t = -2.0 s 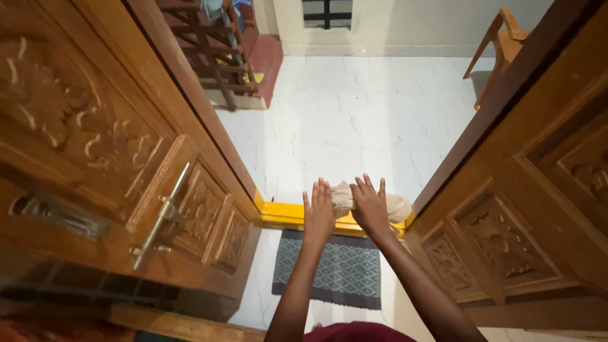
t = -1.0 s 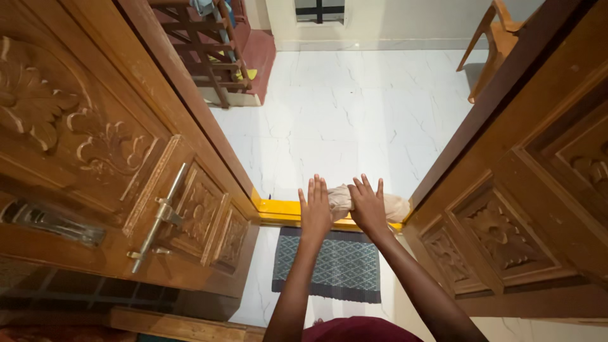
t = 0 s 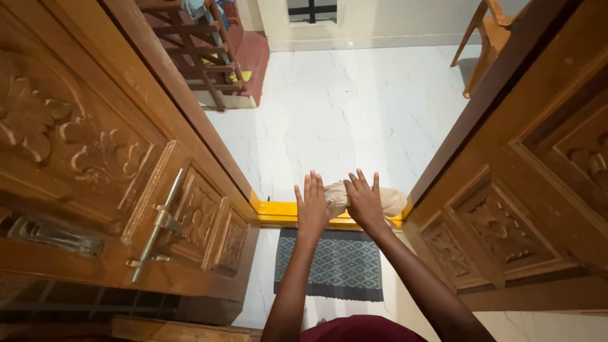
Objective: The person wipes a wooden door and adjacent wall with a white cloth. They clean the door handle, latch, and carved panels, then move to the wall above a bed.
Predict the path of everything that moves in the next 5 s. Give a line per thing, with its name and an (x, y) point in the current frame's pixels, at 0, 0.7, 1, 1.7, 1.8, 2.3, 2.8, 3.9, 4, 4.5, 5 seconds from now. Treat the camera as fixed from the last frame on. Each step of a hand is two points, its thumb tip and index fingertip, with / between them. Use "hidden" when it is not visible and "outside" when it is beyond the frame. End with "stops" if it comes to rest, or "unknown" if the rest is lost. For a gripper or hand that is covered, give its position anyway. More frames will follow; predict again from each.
white cloth: (361, 199) (319, 194) (257, 197) (121, 143) (98, 148) (68, 182) outside outside outside (115, 198) (53, 185)
left hand: (329, 202)/(317, 175) (303, 205)/(293, 175) (244, 198)/(234, 179) (59, 239)/(28, 211) (58, 235)/(29, 212) (35, 223)/outside (44, 230)/(0, 228) (54, 231)/(11, 237) (60, 239)/(14, 237) (73, 241)/(40, 238) (121, 283)/(81, 284)
right hand: (351, 194)/(346, 180) (322, 198)/(316, 176) (261, 199)/(256, 175) (143, 137)/(137, 105) (111, 162)/(96, 126) (80, 194)/(41, 169) outside outside outside (110, 211)/(76, 225) (39, 200)/(12, 213)

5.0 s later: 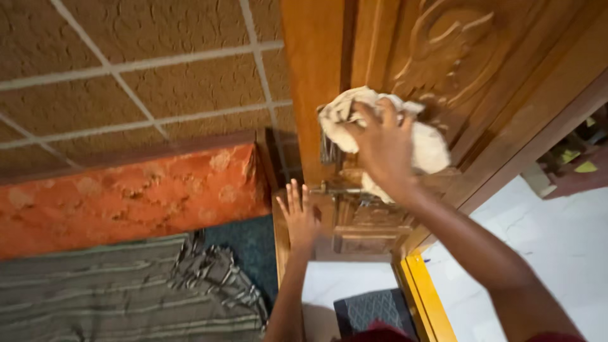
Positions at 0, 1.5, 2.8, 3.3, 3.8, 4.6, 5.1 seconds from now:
white cloth: (380, 138) (386, 202) (441, 197) (414, 52) (428, 173) (512, 39) (441, 181)
left hand: (312, 208)/(304, 184) (316, 215)/(308, 189) (450, 207)/(416, 193) (432, 84)/(412, 52) (440, 186)/(455, 160) (538, 55)/(569, 41) (454, 196)/(471, 180)
right hand: (363, 137)/(345, 127) (385, 211)/(364, 206) (461, 212)/(456, 183) (503, 132)/(509, 113) (486, 120)/(495, 94) (488, 146)/(517, 120) (525, 143)/(531, 122)

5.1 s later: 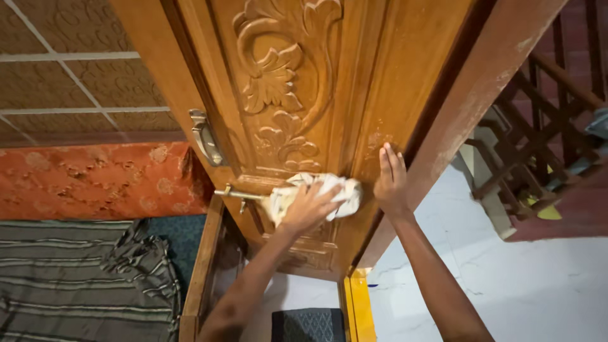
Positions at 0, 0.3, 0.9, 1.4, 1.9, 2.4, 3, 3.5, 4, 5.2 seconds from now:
white cloth: (315, 197) (363, 61) (346, 205) (346, 242) (318, 215) (230, 206) (212, 202) (219, 228) (237, 231) (283, 278)
left hand: (326, 212)/(342, 199) (354, 91)/(362, 59) (352, 228)/(369, 210) (329, 230)/(346, 228) (244, 252)/(244, 238) (192, 225)/(200, 218) (172, 232)/(178, 224) (163, 240)/(170, 236) (174, 246)/(181, 243) (197, 247)/(206, 245)
right hand: (388, 171)/(384, 151) (390, 179)/(401, 154) (399, 196)/(401, 184) (338, 244)/(348, 210) (300, 212)/(309, 188) (219, 207)/(220, 182) (199, 212)/(200, 188) (208, 238)/(207, 211) (228, 233)/(227, 208) (273, 254)/(281, 238)

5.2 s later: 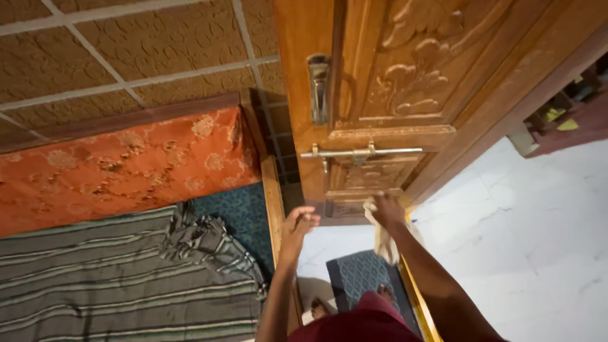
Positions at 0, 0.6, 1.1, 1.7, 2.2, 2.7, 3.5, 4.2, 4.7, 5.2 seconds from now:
white cloth: (384, 230) (413, 175) (454, 158) (410, 183) (446, 180) (424, 208) (503, 118) (511, 68) outside outside
left hand: (306, 216)/(310, 212) (320, 210)/(324, 208) (355, 207)/(357, 203) (366, 240)/(365, 234) (397, 212)/(397, 206) (375, 221)/(375, 216) (431, 152)/(433, 141) (468, 62)/(483, 24) (462, 81)/(471, 42) outside
right hand: (366, 208)/(370, 192) (406, 188)/(410, 165) (438, 171)/(463, 149) (398, 183)/(386, 165) (439, 187)/(447, 159) (411, 204)/(412, 181) (494, 129)/(521, 93) (487, 75)/(494, 64) (532, 10)/outside (575, 10)/outside

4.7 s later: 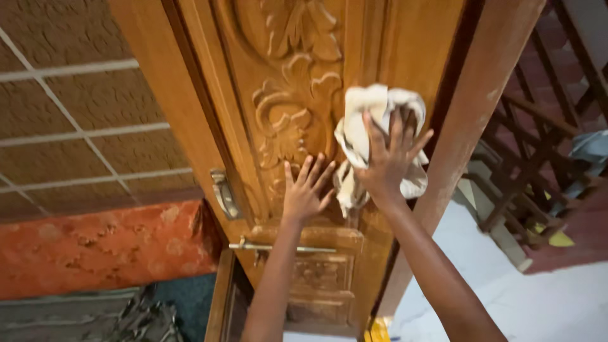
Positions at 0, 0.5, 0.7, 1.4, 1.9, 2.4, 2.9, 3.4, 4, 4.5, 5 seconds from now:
white cloth: (378, 141) (346, 126) (342, 131) (230, 168) (189, 145) (209, 244) (258, 199) (268, 198) (288, 219) (324, 158) (346, 172)
left hand: (334, 192)/(331, 164) (396, 182)/(373, 137) (367, 147)/(338, 112) (241, 178)/(226, 155) (200, 149)/(198, 138) (219, 244)/(207, 226) (262, 208)/(255, 195) (265, 215)/(259, 196) (290, 225)/(292, 212) (329, 166)/(333, 157) (355, 184)/(354, 174)
right hand: (352, 147)/(367, 116) (356, 151)/(370, 121) (399, 154)/(399, 141) (339, 156)/(345, 135) (341, 160)/(347, 137) (341, 158)/(345, 135) (340, 165)/(348, 142) (342, 165)/(346, 142) (340, 183)/(342, 163) (374, 189)/(375, 169) (373, 189)/(378, 171)

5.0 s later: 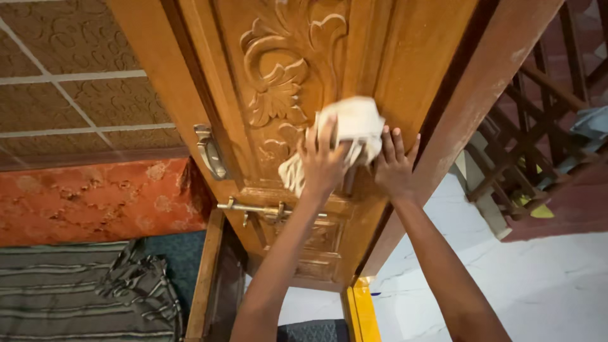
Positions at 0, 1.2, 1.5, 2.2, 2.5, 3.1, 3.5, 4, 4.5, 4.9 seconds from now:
white cloth: (342, 136) (413, 112) (371, 192) (247, 209) (314, 205) (458, 206) (555, 61) (436, 178) (512, 43) (437, 185)
left hand: (351, 150)/(350, 138) (402, 130)/(408, 114) (376, 198)/(384, 189) (255, 214)/(244, 190) (310, 226)/(302, 199) (422, 185)/(432, 150) (436, 100)/(451, 68) (447, 99)/(457, 69) (433, 102)/(451, 75) (428, 105)/(452, 74)
right hand: (368, 155)/(375, 136) (394, 177)/(430, 153) (406, 191)/(409, 189) (362, 221)/(357, 220) (305, 231)/(320, 203) (442, 203)/(479, 192) (528, 82)/(535, 51) (409, 186)/(410, 172) (487, 60)/(495, 52) (429, 199)/(433, 184)

